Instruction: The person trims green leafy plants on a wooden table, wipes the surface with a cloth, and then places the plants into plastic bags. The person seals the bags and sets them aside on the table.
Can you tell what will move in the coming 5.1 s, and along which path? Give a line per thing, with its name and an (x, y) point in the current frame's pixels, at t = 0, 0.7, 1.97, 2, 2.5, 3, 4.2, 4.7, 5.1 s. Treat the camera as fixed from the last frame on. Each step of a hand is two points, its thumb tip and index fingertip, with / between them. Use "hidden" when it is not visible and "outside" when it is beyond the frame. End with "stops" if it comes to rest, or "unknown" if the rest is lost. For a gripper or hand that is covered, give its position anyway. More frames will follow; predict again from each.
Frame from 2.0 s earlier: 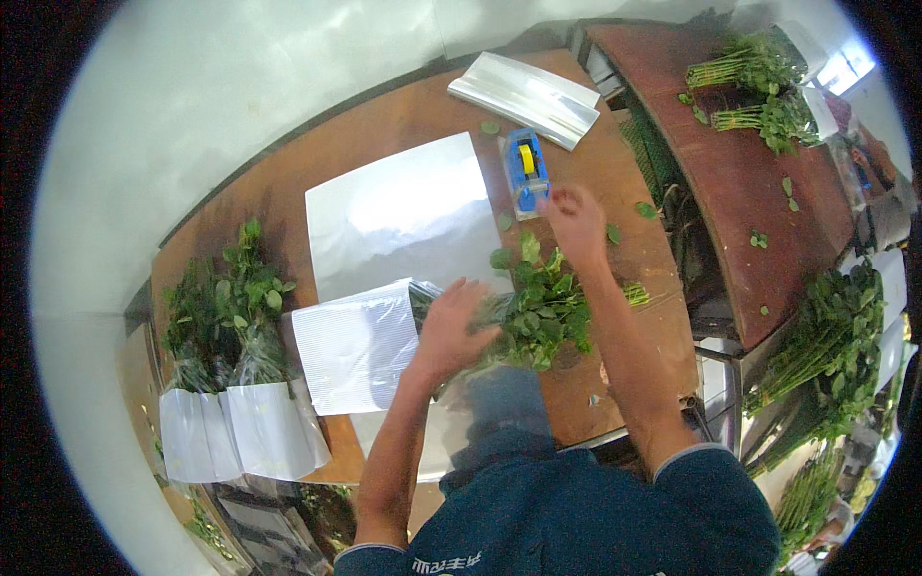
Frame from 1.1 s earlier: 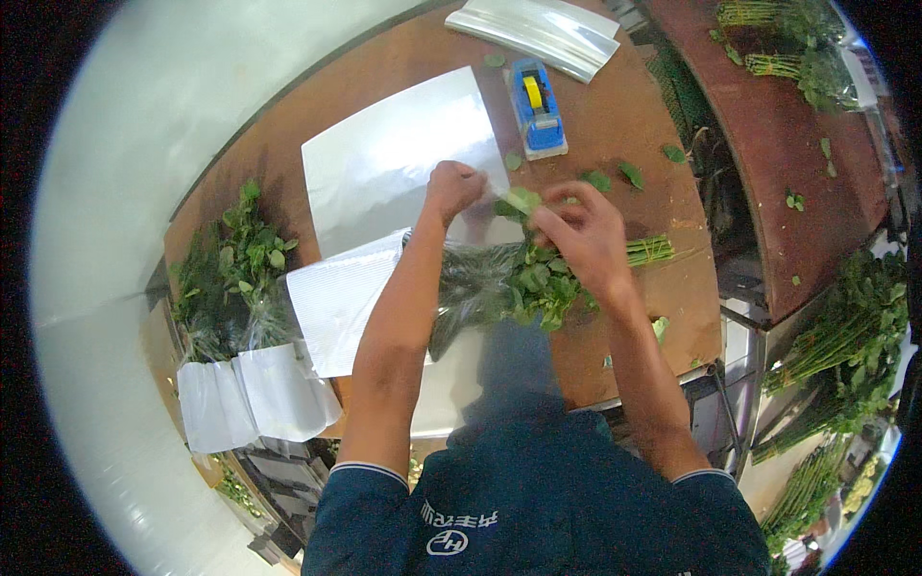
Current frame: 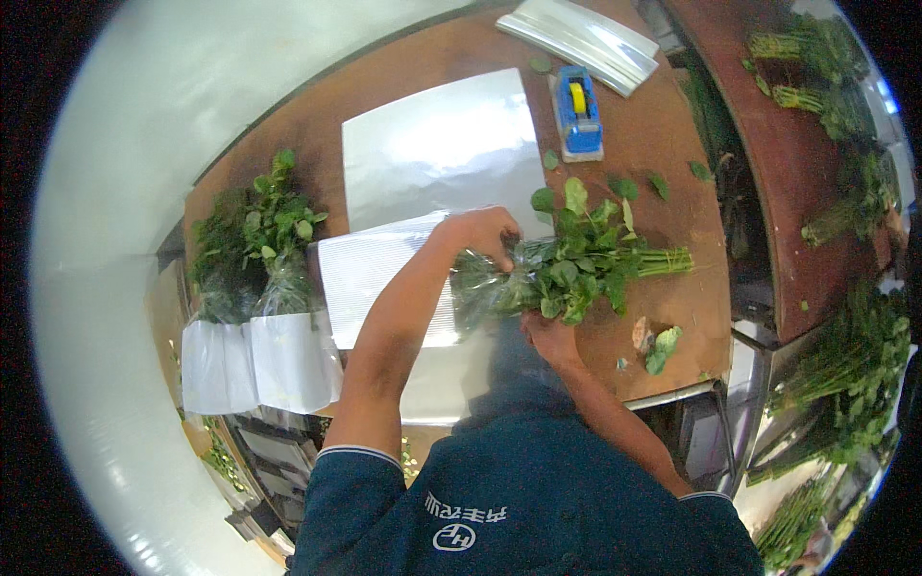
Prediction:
leafy bouquet in white paper and clear plastic: (468, 276) (452, 269) (253, 309) (258, 301) (242, 299) stops
leafy bouquet in white paper with red sticker: hidden hidden hidden hidden outside outside (597, 571) outside outside
left hand: (503, 271)/(513, 248) (530, 309)/(550, 245) (279, 243)/(263, 236) (284, 244)/(266, 240) (263, 248)/(252, 235) (550, 354)/(547, 349) (560, 575)/(577, 556) outside/(611, 562) (559, 451)/(600, 474)
right hand: (525, 316)/(532, 316) (547, 287)/(549, 285) (318, 398)/(327, 401) (320, 410)/(333, 407) (417, 385)/(413, 380) outside/(625, 573) outside outside (631, 572)/(664, 553)

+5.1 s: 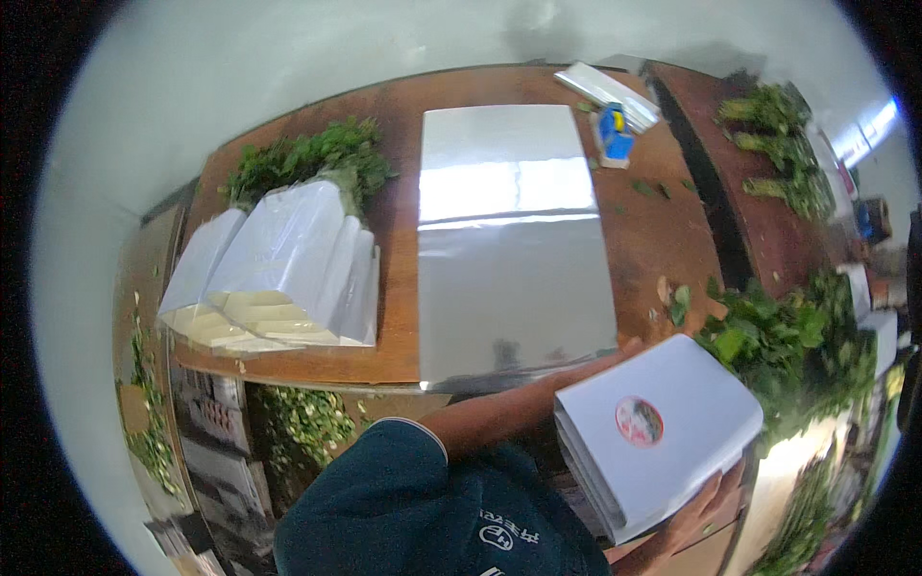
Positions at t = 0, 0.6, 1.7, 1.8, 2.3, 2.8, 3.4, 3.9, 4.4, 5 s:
leafy bouquet in white paper with red sticker: (720, 382) (541, 200) (528, 206) (526, 208) (518, 199) (511, 198) (516, 203) (525, 208) stops
clear plastic wrapping sheet: (511, 238) (511, 238) (511, 238) (511, 238) (511, 238) (499, 263) (504, 267) (494, 268) (493, 261) (490, 250)
left hand: (636, 341)/(671, 362) (484, 252)/(519, 244) (494, 275)/(515, 273) (493, 286)/(504, 294) (462, 311)/(437, 293) (462, 309)/(439, 294) (445, 294)/(441, 298) (442, 321)/(443, 333) (443, 342)/(448, 350) (404, 255)/(416, 256)
right hand: (724, 471)/(739, 456) (569, 200)/(574, 168) (513, 173)/(529, 169) (511, 174)/(528, 168) (522, 203)/(534, 168) (510, 264)/(511, 214) (507, 263)/(511, 215) (503, 263)/(507, 215) (505, 265)/(507, 219) (521, 303)/(526, 288)

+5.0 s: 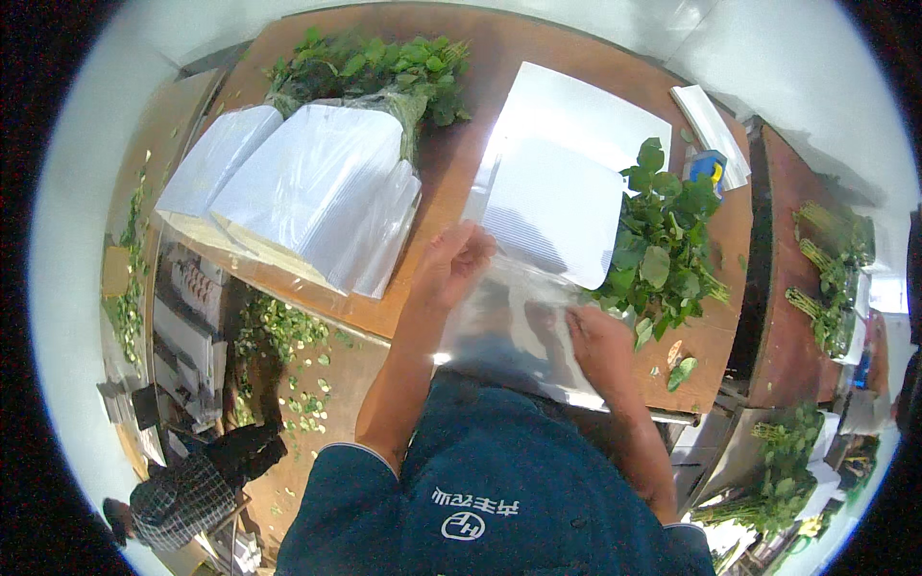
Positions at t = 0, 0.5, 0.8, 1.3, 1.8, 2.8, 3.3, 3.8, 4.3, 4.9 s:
leafy bouquet in white paper with red sticker: (608, 233) (607, 223) (605, 230) (607, 227) (608, 221) (605, 224) (603, 210) (600, 216) stops
clear plastic wrapping sheet: (547, 245) (560, 217) (559, 219) (566, 209) (577, 200) (571, 199) (559, 191) (557, 188) (552, 211) (550, 213)
left hand: (462, 223)/(475, 229) (554, 244)/(550, 225) (568, 262)/(570, 233) (565, 265)/(567, 238) (558, 261)/(560, 234) (559, 258)/(563, 237) (575, 252)/(574, 230) (575, 279)/(581, 259) (457, 251)/(455, 258) (518, 141)/(514, 141)
right hand: (561, 324)/(570, 308) (643, 241)/(643, 240) (652, 261)/(654, 260) (696, 278)/(694, 271) (679, 246)/(676, 251) (711, 237)/(712, 247) (550, 206)/(552, 199) (574, 190)/(597, 191) (585, 179)/(596, 163) (583, 183)/(594, 166)

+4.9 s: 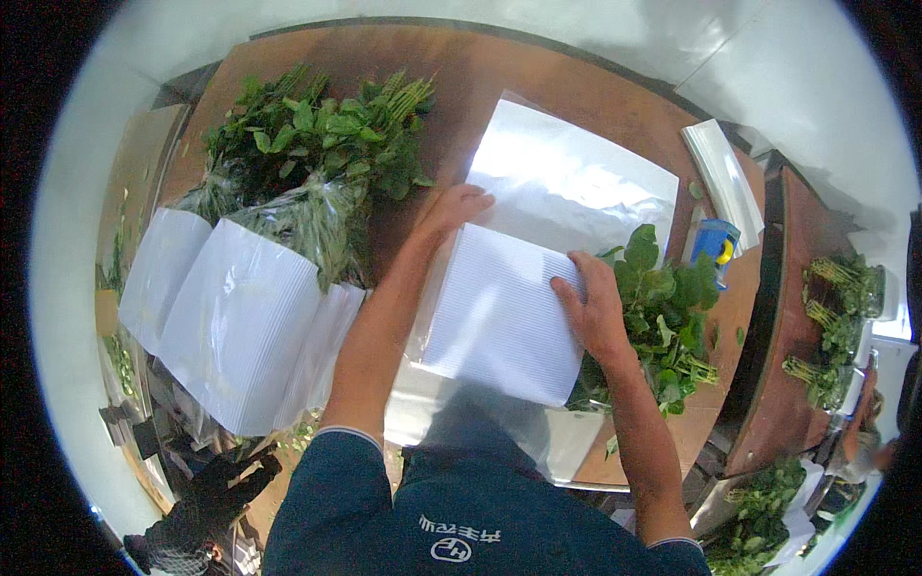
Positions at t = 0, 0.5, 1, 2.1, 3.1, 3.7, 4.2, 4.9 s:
clear plastic wrapping sheet: (530, 274) (540, 270) (540, 309) (554, 310) (541, 310) (552, 311) (544, 308) (542, 320)
left hand: (491, 203)/(488, 198) (529, 165)/(533, 158) (452, 286)/(463, 277) (509, 347)/(515, 334) (484, 396)/(494, 379) (508, 354)/(520, 330) (504, 350)/(517, 333) (509, 353)/(515, 339)
right hand: (557, 284)/(574, 256) (571, 256)/(601, 214) (588, 294)/(583, 272) (561, 336)/(556, 319) (552, 352)/(545, 337) (528, 361)/(525, 347) (513, 373)/(542, 332) (631, 216)/(652, 185)

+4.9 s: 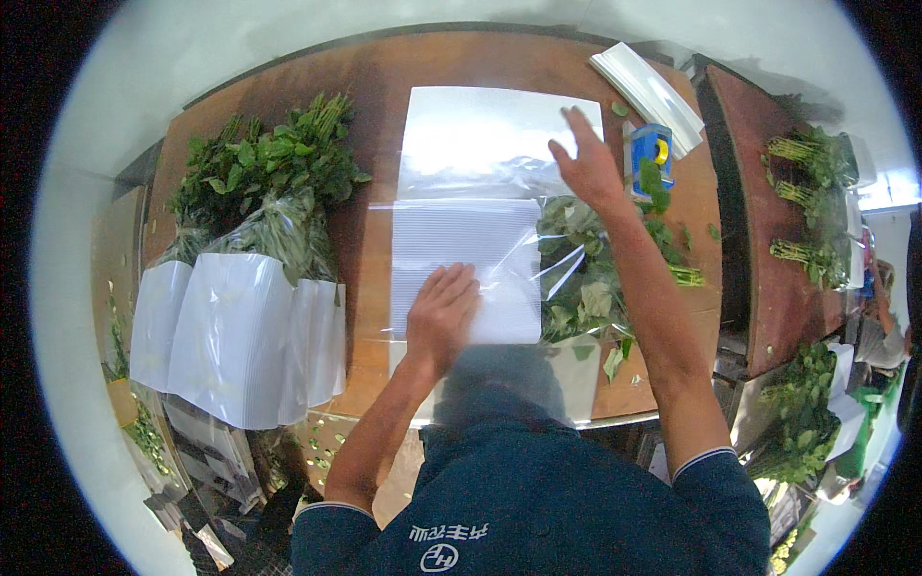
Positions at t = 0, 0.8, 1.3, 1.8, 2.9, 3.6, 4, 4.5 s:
strip of clear tape: hidden hidden hidden (660, 203) (499, 307) hidden hidden hidden
strip of clear tape: hidden hidden hidden hidden hidden hidden (660, 165) (655, 210)
left hand: (475, 300)/(477, 285) (474, 301)/(474, 287) (461, 305)/(462, 292) (458, 306)/(460, 294) (489, 313)/(496, 275) (451, 327)/(458, 293) (418, 321)/(416, 298) (416, 320)/(411, 300)
right hand: (546, 141)/(557, 109) (630, 258)/(626, 263) (680, 177)/(680, 179) (664, 211)/(661, 213) (503, 293)/(503, 300) (522, 348)/(528, 354) (666, 160)/(667, 162) (660, 220)/(655, 223)

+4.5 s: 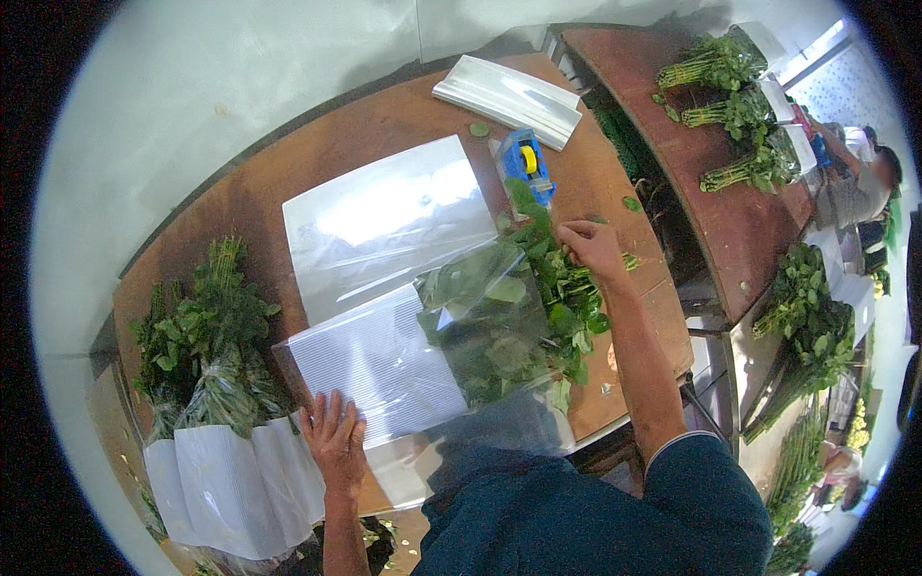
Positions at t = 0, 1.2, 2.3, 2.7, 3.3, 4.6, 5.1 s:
leafy bouquet in white paper with red sticker: (439, 343) (430, 354) (428, 360) (426, 360) (442, 356) (444, 338) (441, 340)
clear plastic wrapping sheet: (418, 348) (405, 354) (398, 366) (395, 366) (406, 364) (415, 353) (411, 353)
strip of clear tape: (552, 219) (341, 412) (365, 426) hidden hidden hidden hidden
left hand: (362, 423)/(352, 408) (364, 425)/(357, 407) (375, 428)/(350, 378) (368, 424)/(353, 380) (353, 422)/(336, 400) (499, 360)/(496, 341) (499, 357)/(501, 347)
right hand: (559, 228)/(559, 230) (339, 403)/(344, 401) (362, 416)/(377, 414) (385, 443)/(393, 434) (505, 374)/(507, 356) (513, 333)/(521, 335) (484, 253)/(488, 228)

